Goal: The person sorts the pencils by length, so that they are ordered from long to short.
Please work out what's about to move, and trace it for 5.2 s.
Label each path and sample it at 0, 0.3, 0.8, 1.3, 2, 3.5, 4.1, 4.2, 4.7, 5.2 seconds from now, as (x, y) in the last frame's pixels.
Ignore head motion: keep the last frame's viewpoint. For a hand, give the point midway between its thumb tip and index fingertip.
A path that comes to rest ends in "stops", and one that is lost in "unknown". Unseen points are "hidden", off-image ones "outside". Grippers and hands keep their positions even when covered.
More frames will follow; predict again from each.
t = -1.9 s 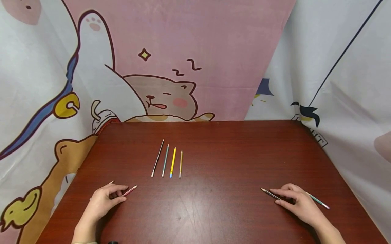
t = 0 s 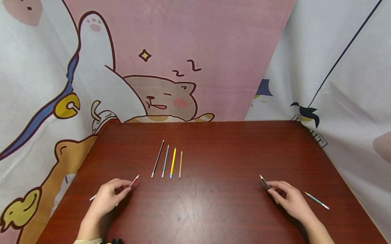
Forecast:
red pencil: (131, 185) (134, 186) (144, 182) (155, 175) (177, 169) (187, 165) stops
short black pencil: (268, 188) (264, 188) (258, 186) (256, 186) (244, 182) (224, 175) (218, 173) (217, 172) (213, 171) (208, 170)
left hand: (135, 188) (140, 185) (149, 180) (161, 174) (181, 168) (193, 161) stops
right hand: (273, 189) (268, 187) (262, 186) (260, 185) (248, 182) (228, 174) (221, 172) (220, 172) (217, 170) (212, 169)

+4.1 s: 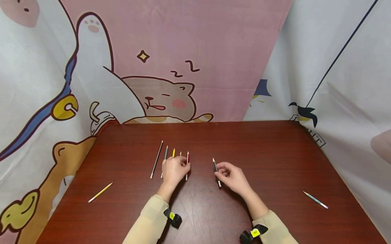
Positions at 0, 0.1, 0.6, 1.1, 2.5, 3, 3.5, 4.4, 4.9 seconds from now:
short black pencil: (217, 173) (216, 172) (212, 171) (207, 170) (199, 167) stops
left hand: (192, 163) (192, 163) (193, 164) (193, 163) (187, 166) (185, 167) (184, 168) (177, 172) (169, 176)
right hand: (220, 172) (219, 172) (216, 170) (211, 169) (203, 165) (201, 166) (201, 166) (219, 172) (240, 174)

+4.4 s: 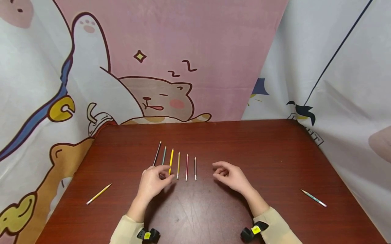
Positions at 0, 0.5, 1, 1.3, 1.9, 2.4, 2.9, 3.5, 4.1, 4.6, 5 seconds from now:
left hand: (175, 172) (167, 177) (154, 178) (146, 178) (129, 179) (115, 180) (105, 184) (104, 190) stops
right hand: (218, 172) (238, 174) (254, 176) (264, 177) (286, 180) (299, 180) (309, 186) (313, 191) (314, 196) stops

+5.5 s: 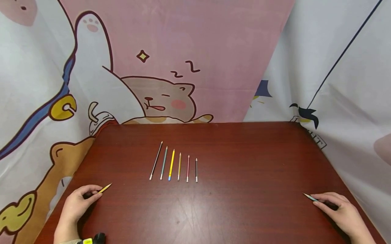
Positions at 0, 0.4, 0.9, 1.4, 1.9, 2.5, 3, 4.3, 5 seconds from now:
short yellow pencil with white end: (101, 191) (103, 190) (115, 185) (132, 181) (151, 178) (180, 172) (194, 170) (204, 170) (205, 172)
short teal pencil with white end: (315, 200) (313, 198) (303, 193) (278, 185) (257, 180) (235, 177) (225, 173) (219, 171) (217, 170)
left hand: (104, 194) (106, 193) (118, 188) (136, 182) (156, 179) (184, 173) (198, 171) (208, 170) (210, 171)
right hand: (318, 200) (316, 199) (308, 194) (281, 186) (260, 179) (237, 176) (227, 173) (222, 169) (221, 170)

